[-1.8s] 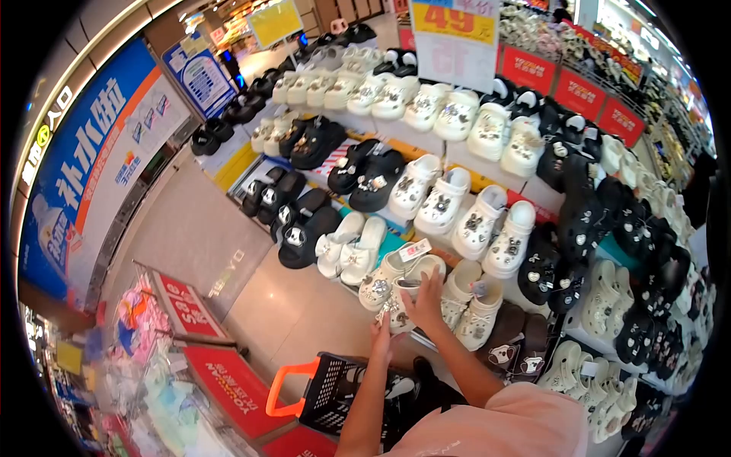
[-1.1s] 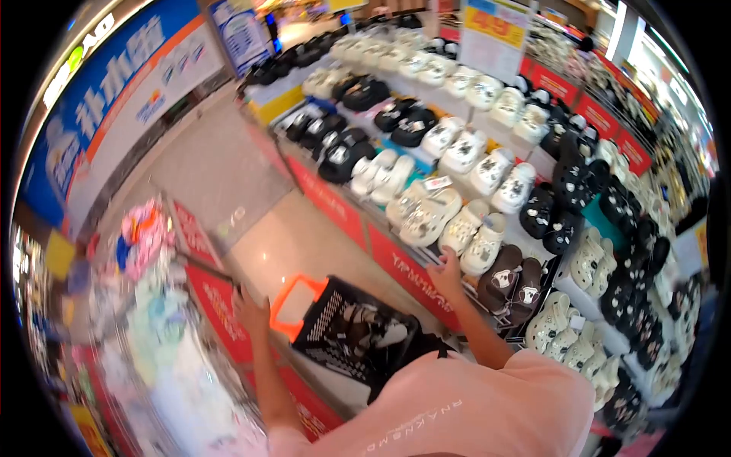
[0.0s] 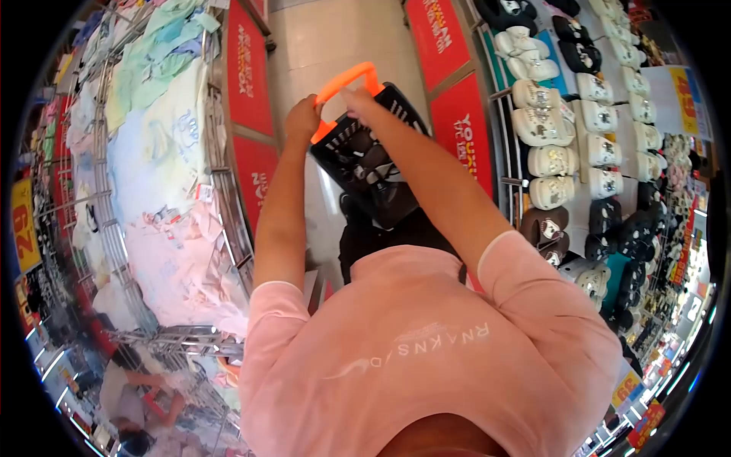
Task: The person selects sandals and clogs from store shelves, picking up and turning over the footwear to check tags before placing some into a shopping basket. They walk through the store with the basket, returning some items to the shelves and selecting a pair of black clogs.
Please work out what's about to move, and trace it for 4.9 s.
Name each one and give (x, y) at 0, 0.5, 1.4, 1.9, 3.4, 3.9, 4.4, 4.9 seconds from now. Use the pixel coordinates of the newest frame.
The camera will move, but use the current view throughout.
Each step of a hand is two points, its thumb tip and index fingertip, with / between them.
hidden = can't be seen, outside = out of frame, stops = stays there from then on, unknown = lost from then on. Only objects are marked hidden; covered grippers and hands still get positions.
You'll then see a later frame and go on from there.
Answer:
black shopping basket with orange handle: (368, 151) (389, 136) (366, 116) (362, 104) outside outside stops
left hand: (322, 103)/(314, 103) (329, 161)/(322, 163) (379, 180)/(376, 177) (378, 168)/(374, 165) (359, 1)/(356, 2) outside outside outside
right hand: (339, 88)/(347, 94) (312, 130)/(320, 121) (399, 177)/(401, 172) (398, 160)/(403, 157) (365, 4)/(368, 6) outside outside outside

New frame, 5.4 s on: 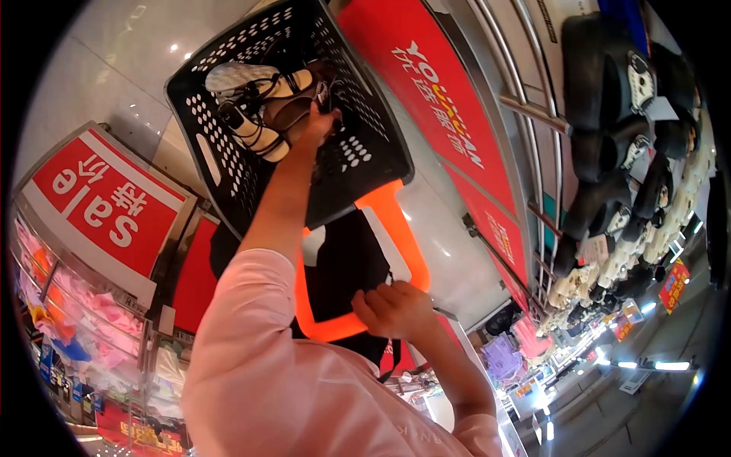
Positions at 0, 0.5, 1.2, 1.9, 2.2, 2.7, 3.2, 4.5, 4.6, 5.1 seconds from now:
black shopping basket with orange handle: (291, 120) (290, 120) (257, 122) stops
pair of brown slides with dog faces: (297, 110) (302, 107) (303, 114) (303, 116) (281, 99) (286, 226) (304, 174) hidden outside hidden
left hand: (338, 110)/(315, 103) (327, 93)/(322, 89) (303, 136)/(299, 126) (286, 374)/(223, 317) outside unknown
right hand: (371, 302)/(369, 299) (353, 294)/(356, 294) (328, 147)/(371, 96) (325, 261)/(337, 212) (274, 340)/(225, 289) outside/(263, 456) outside outside outside outside

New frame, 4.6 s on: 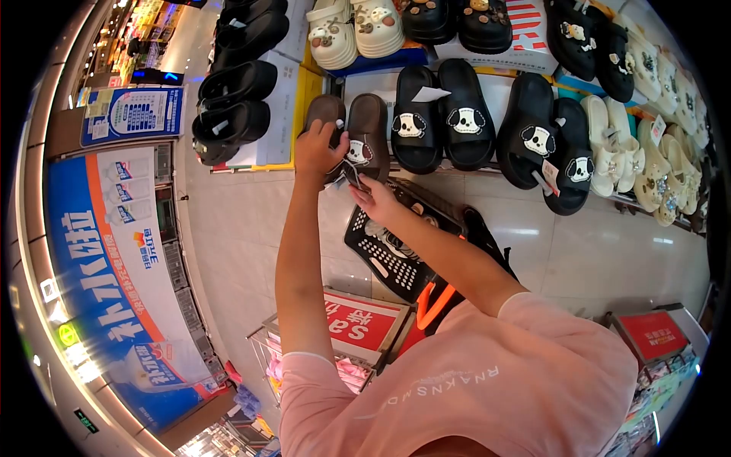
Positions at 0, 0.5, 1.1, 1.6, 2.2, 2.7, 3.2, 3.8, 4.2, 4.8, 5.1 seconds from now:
black shopping basket with orange handle: (402, 242) (402, 242) (404, 235) (387, 239) (359, 243) (335, 240) (307, 241) (277, 239) (261, 239) (249, 231) (238, 226)
pair of brown slides with dog faces: (347, 137) (351, 116) (339, 129) (339, 129) (339, 129) (339, 129) (339, 129) (339, 129) hidden hidden hidden
left hand: (344, 132)/(335, 128) (326, 98)/(320, 103) (407, 309)/(404, 306) (407, 311)/(406, 303) (396, 287)/(391, 288) (358, 270)/(358, 273) (311, 270)/(312, 272) (272, 259)/(273, 261) (255, 258)/(256, 263) (238, 261)/(239, 262) (225, 260)/(226, 260)
right hand: (359, 177)/(361, 174) (364, 149)/(362, 149) (454, 273)/(466, 269) (422, 260)/(426, 258) (380, 270)/(392, 264) (340, 264)/(350, 257) (300, 255)/(308, 246) (261, 249)/(268, 243) (243, 249)/(250, 246) (234, 251)/(241, 246) (223, 247)/(229, 243)

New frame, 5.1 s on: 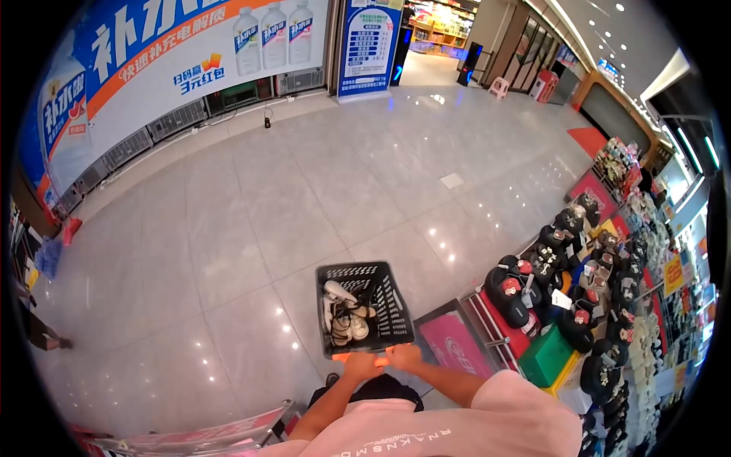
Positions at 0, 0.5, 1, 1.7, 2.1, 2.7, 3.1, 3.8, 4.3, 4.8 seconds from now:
black shopping basket with orange handle: (362, 308) (378, 252) (406, 220) (425, 185) (440, 172) (473, 165) (490, 165) (508, 161) (525, 166) (538, 171)
left hand: (381, 369)/(373, 364) (363, 317)/(357, 311) (366, 274)/(361, 269) (389, 220)/(388, 220) (414, 198)/(406, 198) (444, 181)/(439, 182) (459, 176)/(453, 175) (485, 171)/(480, 173) (502, 173)/(495, 172) (513, 175)/(508, 175)
right hand: (389, 350)/(397, 355) (370, 303)/(377, 314) (375, 267)/(380, 279) (399, 220)/(402, 231) (417, 204)/(417, 214) (448, 187)/(448, 197) (463, 180)/(462, 190) (488, 174)/(486, 184) (505, 174)/(502, 184) (517, 175)/(514, 183)

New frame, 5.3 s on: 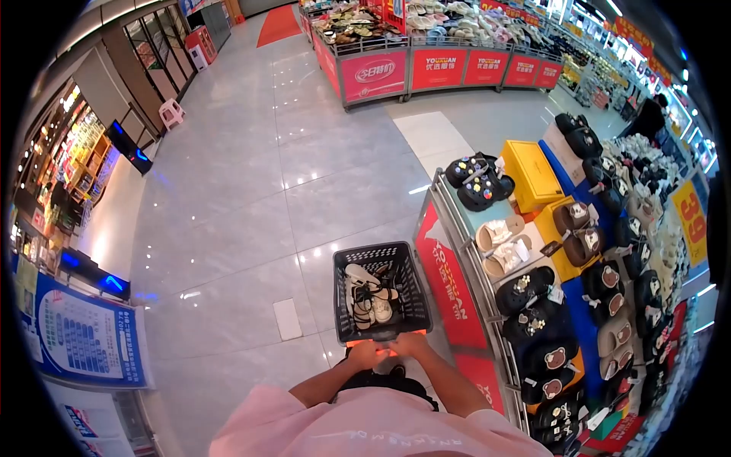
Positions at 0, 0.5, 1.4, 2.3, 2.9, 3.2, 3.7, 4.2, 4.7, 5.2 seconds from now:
black shopping basket with orange handle: (380, 291) (356, 269) (370, 271) stops
pair of beige sandals with black straps: (372, 304) (372, 304) (374, 292) (359, 281) (323, 269) (319, 271) (337, 283) (363, 284) (398, 222) (509, 176)
left hand: (389, 353)/(382, 353) (385, 342)/(380, 339) (361, 285)/(361, 275) (330, 254)/(325, 251) (294, 231)/(299, 229) (294, 229)/(299, 234) (318, 239)/(321, 248) (346, 239)/(344, 246) (400, 173)/(394, 173) (530, 143)/(520, 148)
right hand: (390, 345)/(400, 344) (390, 332)/(401, 333) (388, 288)/(396, 285) (378, 286)/(381, 281) (335, 285)/(335, 273) (332, 288)/(328, 278) (351, 299)/(348, 290) (370, 306)/(365, 304) (423, 246)/(413, 239) (524, 197)/(519, 192)

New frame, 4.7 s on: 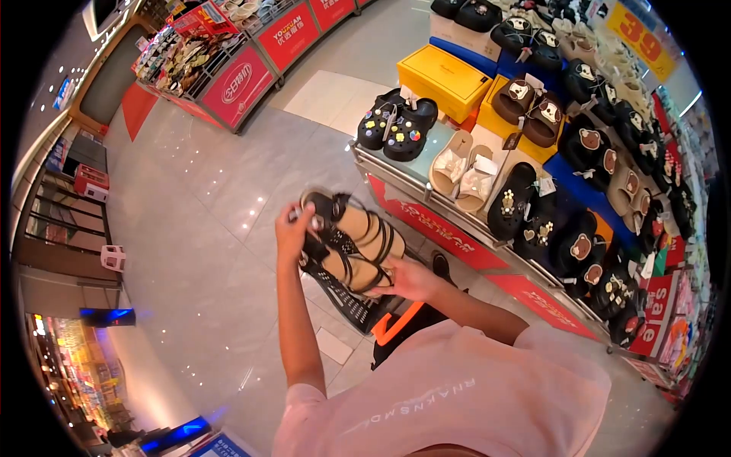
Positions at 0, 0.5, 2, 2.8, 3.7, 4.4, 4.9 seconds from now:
black shopping basket with orange handle: (360, 291) (360, 291) (366, 262) (355, 264) (316, 227) (303, 190) (302, 166)
pair of beige sandals with black straps: (348, 243) (424, 105) (461, 78) stops
left hand: (311, 205)/(307, 205) (423, 57)/(416, 68) (419, 307)/(408, 305) (384, 321)/(374, 319) (323, 266)/(315, 264) (272, 219)/(270, 217) (253, 189)/(252, 186)
right hand: (387, 255)/(373, 253) (455, 120)/(445, 118) (449, 134)/(441, 135) (403, 295)/(400, 291) (343, 245)/(342, 242) (298, 217)/(301, 214) (274, 194)/(276, 192)

